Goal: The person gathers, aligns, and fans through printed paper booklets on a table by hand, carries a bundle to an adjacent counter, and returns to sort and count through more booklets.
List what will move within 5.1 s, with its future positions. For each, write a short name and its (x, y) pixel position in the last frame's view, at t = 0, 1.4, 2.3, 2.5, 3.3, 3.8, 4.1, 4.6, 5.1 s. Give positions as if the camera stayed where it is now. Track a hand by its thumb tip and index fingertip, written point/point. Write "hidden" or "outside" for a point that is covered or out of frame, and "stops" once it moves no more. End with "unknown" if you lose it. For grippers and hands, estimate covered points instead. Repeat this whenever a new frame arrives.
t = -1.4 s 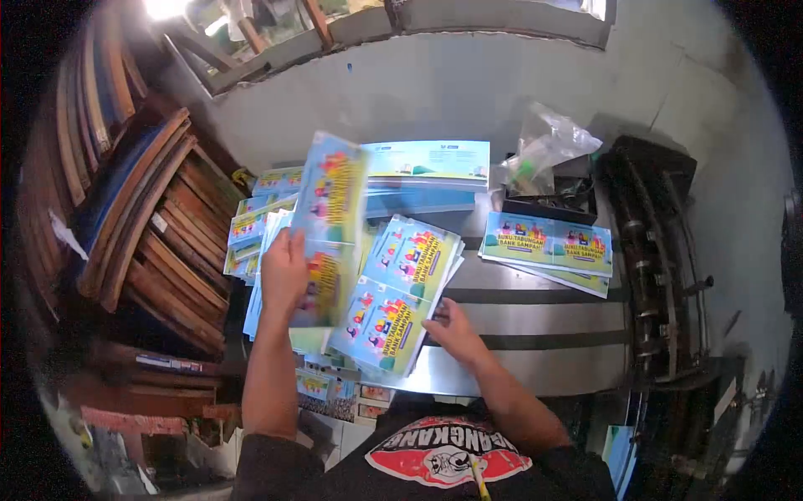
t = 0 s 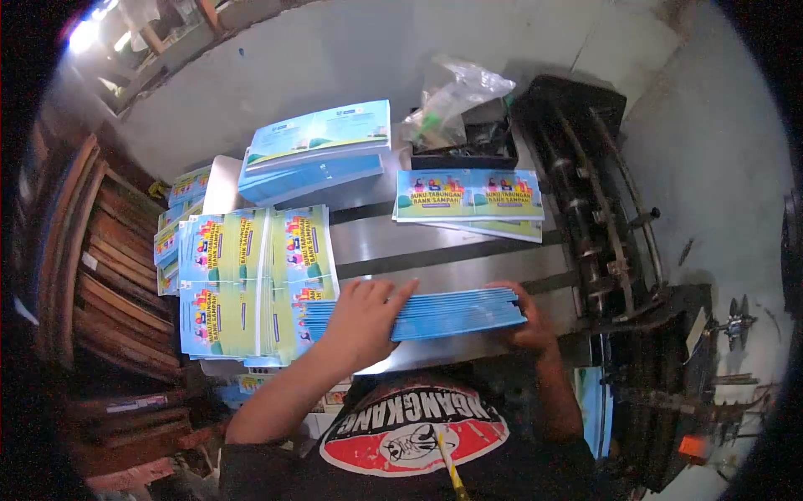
left hand: (392, 337)/(409, 279) (350, 349)/(325, 318) (356, 350)/(329, 318) (358, 349)/(331, 317) (352, 351)/(318, 313) (362, 349)/(328, 308) (359, 341)/(328, 307) (365, 337)/(326, 303) (359, 342)/(327, 313)
right hand: (490, 330)/(493, 287) (491, 340)/(520, 291) (485, 348)/(519, 291) (486, 348)/(521, 290) (513, 305)/(514, 295) (556, 187)/(559, 182) (520, 259)/(513, 226) (489, 335)/(515, 281) unknown

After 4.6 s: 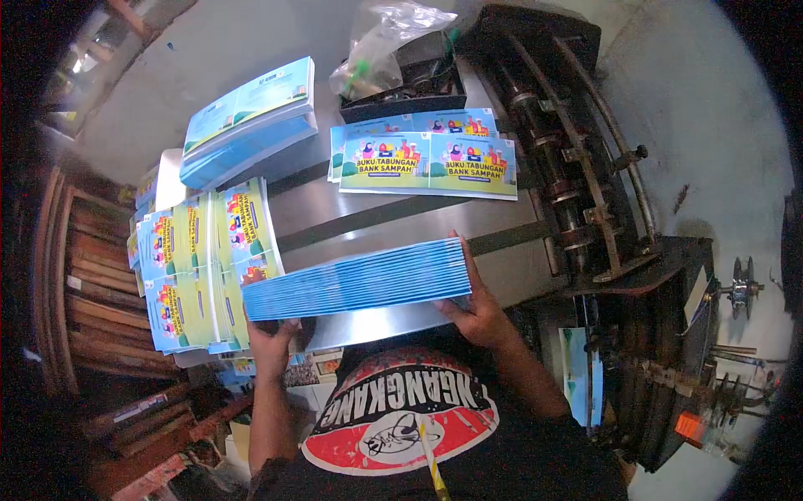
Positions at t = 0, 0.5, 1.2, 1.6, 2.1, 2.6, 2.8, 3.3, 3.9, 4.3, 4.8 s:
bundle of blue and green booklets: (359, 281) (359, 283) (407, 269) (458, 245) (420, 259) stops
bundle of blue and green booklets: hidden hidden hidden hidden (179, 280) (98, 283) (174, 254) (178, 252) (237, 253) (261, 260) (259, 260)
left hand: (297, 316)/(260, 283) (295, 320)/(263, 293) (327, 302)/(301, 287) (246, 265)/(232, 263) (161, 282)/(156, 276) (99, 296)/(96, 285) (140, 280)/(143, 267) (145, 258)/(148, 249) (175, 271)/(165, 262) (175, 266)/(179, 267) (116, 268)/(121, 262)

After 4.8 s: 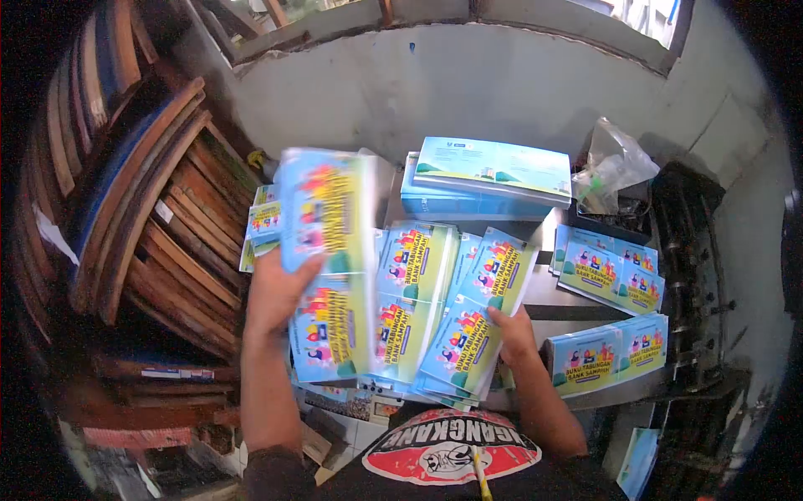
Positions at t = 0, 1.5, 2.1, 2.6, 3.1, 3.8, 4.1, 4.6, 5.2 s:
bundle of blue and green booklets: (474, 316) (480, 311) (500, 309) (480, 308) (482, 306) (486, 306) (485, 307) (554, 320) (499, 301)
left hand: (327, 260)/(324, 252) (340, 296)/(339, 269) (423, 283)/(418, 260) (460, 318)/(444, 303) (382, 276)/(380, 280) (471, 327)/(450, 308) (457, 321)/(442, 312) (473, 309)/(451, 267) (488, 353)/(467, 317)
right hand: (490, 307)/(494, 294) (491, 316)/(498, 293) (517, 315)/(508, 295) (516, 316)/(489, 298) (511, 320)/(486, 300) (536, 320)/(486, 300) (533, 325)/(490, 299) (587, 331)/(544, 314) (516, 318)/(506, 296)

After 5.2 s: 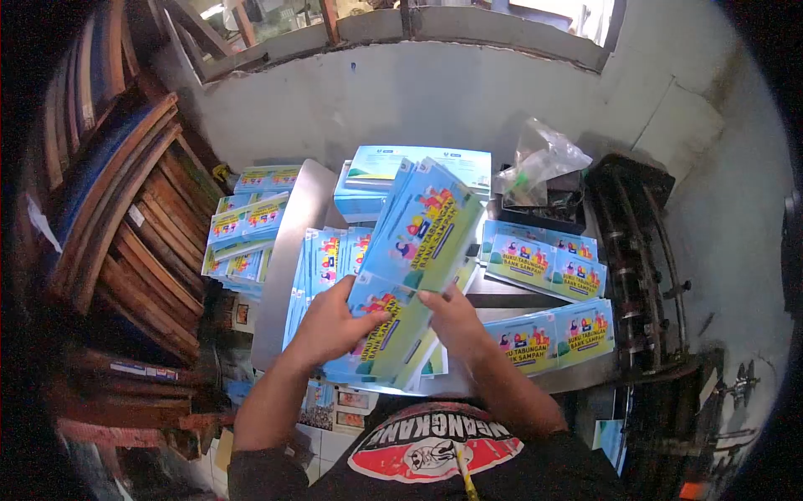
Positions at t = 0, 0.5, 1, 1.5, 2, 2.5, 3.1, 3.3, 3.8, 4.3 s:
bundle of blue and green booklets: (404, 276) (399, 336) (384, 366) (382, 351) (384, 362) (382, 361) (379, 375) (388, 355) (408, 376) (394, 360)
left hand: (387, 317)/(373, 289) (375, 360)/(375, 329) (358, 392)/(376, 347) (318, 332)/(383, 341) (344, 349)/(391, 346) (346, 344)/(392, 341) (356, 353)/(353, 344) (356, 355)/(380, 365) (389, 380)/(406, 362) (360, 350)/(384, 360)
right hand: (423, 292)/(420, 277) (461, 332)/(447, 278) (428, 361)/(401, 340) (426, 370)/(400, 353) (431, 383)/(408, 363) (427, 375)/(419, 367) (416, 351)/(402, 334) (431, 382)/(405, 358) (418, 314)/(410, 307) (440, 370)/(416, 356)

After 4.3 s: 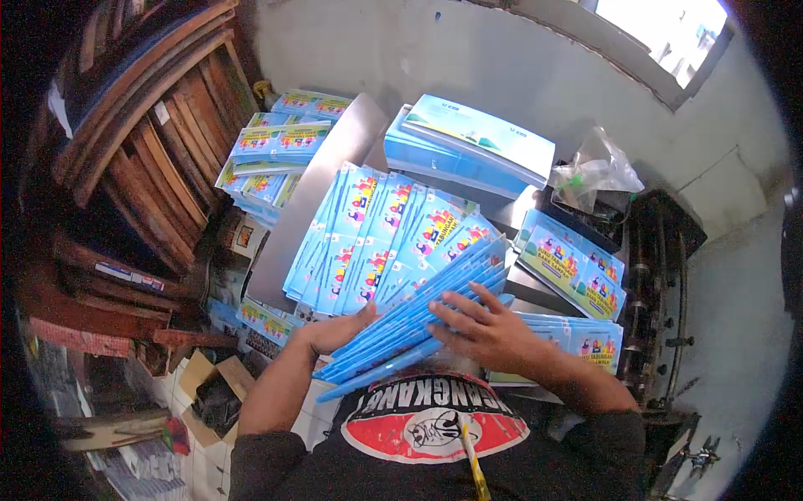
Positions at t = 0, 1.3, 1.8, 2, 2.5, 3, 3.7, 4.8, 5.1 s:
bundle of blue and green booklets: (412, 326) (403, 352) (422, 332) (416, 335) (408, 356) (422, 329) (417, 351) (404, 344) (394, 342)
left hand: (380, 306)/(396, 322) (377, 320)/(360, 311) (388, 313)/(418, 312) (393, 319)/(423, 318) (382, 325)/(384, 298) (403, 313)/(420, 303) (386, 338)/(390, 298) (320, 389)/(322, 373) (352, 404)/(313, 373)
right hand: (457, 349)/(437, 327) (446, 326)/(437, 310) (460, 369)/(449, 356) (466, 354)/(461, 347) (449, 328)/(440, 311) (461, 371)/(447, 357) (449, 317)/(444, 305) (486, 333)/(463, 279) (458, 319)/(452, 277)

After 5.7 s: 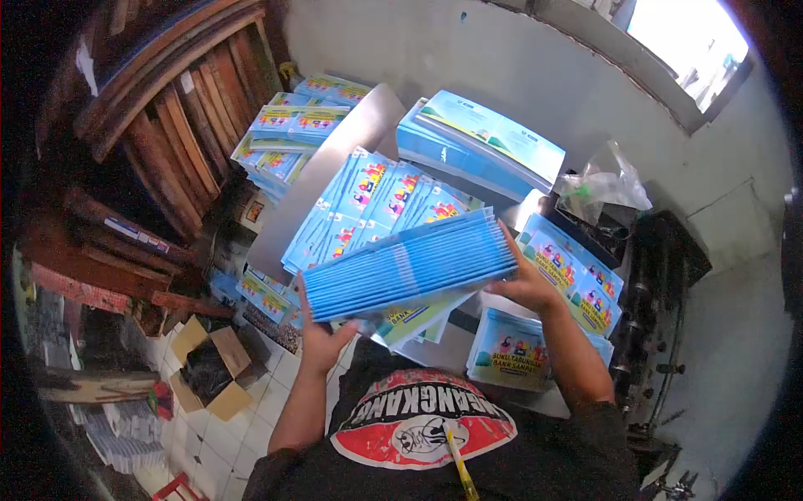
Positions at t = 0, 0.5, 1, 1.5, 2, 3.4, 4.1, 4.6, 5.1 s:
bundle of blue and green booklets: (408, 267) (420, 293) (421, 291) (426, 292) (428, 287) (429, 286) (412, 294) (422, 278) (425, 286)
thin bunch of blue and green booklets: hidden hidden hidden hidden hidden (431, 254) (533, 221) (570, 254) (570, 254)
left hand: (357, 321)/(304, 274) (361, 332)/(332, 307) (359, 330)/(343, 304) (359, 333)/(337, 286) (367, 332)/(345, 305) (359, 335)/(339, 315) (361, 339)/(341, 314) (355, 326)/(337, 308) (364, 327)/(316, 284)
right hand: (487, 291)/(498, 224) (482, 290)/(488, 238) (483, 291)/(487, 233) (482, 293)/(491, 230) (496, 252)/(492, 241) (496, 242)/(489, 234) (622, 219)/(614, 214) (570, 267)/(596, 224) (486, 299)/(496, 230)

